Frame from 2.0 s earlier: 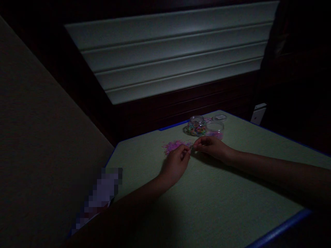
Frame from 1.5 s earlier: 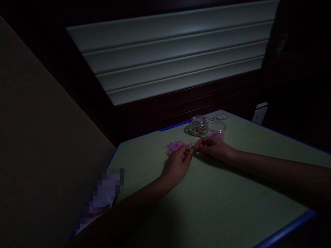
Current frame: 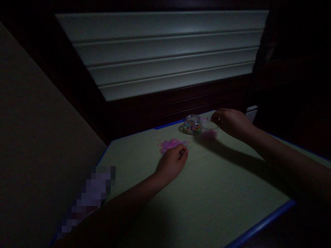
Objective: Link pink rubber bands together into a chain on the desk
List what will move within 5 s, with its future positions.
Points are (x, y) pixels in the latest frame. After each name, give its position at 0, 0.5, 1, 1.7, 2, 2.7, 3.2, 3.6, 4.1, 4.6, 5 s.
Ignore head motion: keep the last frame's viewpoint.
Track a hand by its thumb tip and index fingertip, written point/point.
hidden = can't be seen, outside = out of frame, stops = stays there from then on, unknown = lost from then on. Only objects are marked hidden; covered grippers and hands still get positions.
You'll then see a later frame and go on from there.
left hand: (188, 152)/(189, 154) (188, 152)/(189, 155) (188, 152)/(189, 154) (187, 153)/(187, 154) (187, 152)/(188, 155) (187, 152)/(188, 154) (185, 151)/(186, 152) (185, 150)/(186, 151) (185, 151)/(186, 152) (185, 148)/(185, 143) (186, 149)/(186, 149)
right hand: (215, 120)/(213, 120) (213, 122)/(213, 122) (209, 123)/(207, 123) (191, 149)/(191, 147) (191, 150)/(191, 149) (193, 146)/(192, 149) (194, 144)/(190, 145) (192, 142)/(190, 145) (193, 142)/(192, 145) (193, 144)/(190, 146) (191, 145)/(189, 147)

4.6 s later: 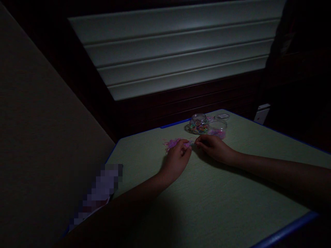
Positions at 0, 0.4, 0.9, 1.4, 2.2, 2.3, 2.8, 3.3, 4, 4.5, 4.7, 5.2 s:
left hand: (191, 148)/(191, 143) (191, 149)/(192, 149) (190, 149)/(191, 150) (189, 150)/(191, 150) (190, 150)/(192, 149) (190, 150)/(192, 148) (191, 150)/(191, 149) (190, 149)/(190, 146) (191, 149)/(192, 147) (191, 148)/(191, 148) (191, 148)/(191, 151) (191, 149)/(191, 151)

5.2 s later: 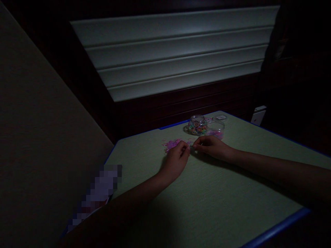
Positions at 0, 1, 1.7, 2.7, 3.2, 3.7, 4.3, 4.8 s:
right hand: (195, 147)/(194, 149) (199, 148)/(196, 149) (220, 119)/(219, 121) (205, 137)/(200, 136) (198, 144)/(196, 145) (197, 144)/(198, 146) (199, 142)/(200, 145) (204, 143)/(201, 142)

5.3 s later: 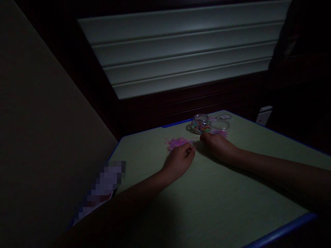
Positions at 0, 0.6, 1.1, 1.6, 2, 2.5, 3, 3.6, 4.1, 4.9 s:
left hand: (195, 150)/(195, 154) (192, 147)/(191, 143) (191, 147)/(193, 147) (191, 147)/(193, 149) (190, 147)/(192, 149) (190, 148)/(192, 149) (192, 147)/(193, 146) (188, 144)/(192, 150) stops
right hand: (206, 143)/(203, 142) (202, 144)/(199, 141) (202, 146)/(198, 144) (199, 145)/(196, 140) (200, 146)/(197, 144) (201, 147)/(199, 147) (202, 146)/(199, 147) (202, 146)/(198, 146) (201, 146)/(198, 146) (198, 140)/(197, 145)

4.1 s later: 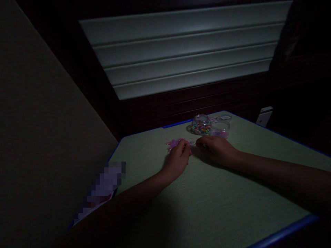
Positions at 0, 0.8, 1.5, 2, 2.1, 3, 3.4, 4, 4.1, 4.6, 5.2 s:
right hand: (201, 147)/(198, 147) (198, 141)/(198, 146) (197, 148)/(197, 149) (197, 150)/(197, 149) (197, 149)/(197, 149) (198, 148)/(198, 149) (198, 148)/(198, 148) (197, 144)/(198, 148) (197, 143)/(198, 148) (198, 149)/(198, 152) (199, 146)/(198, 149)

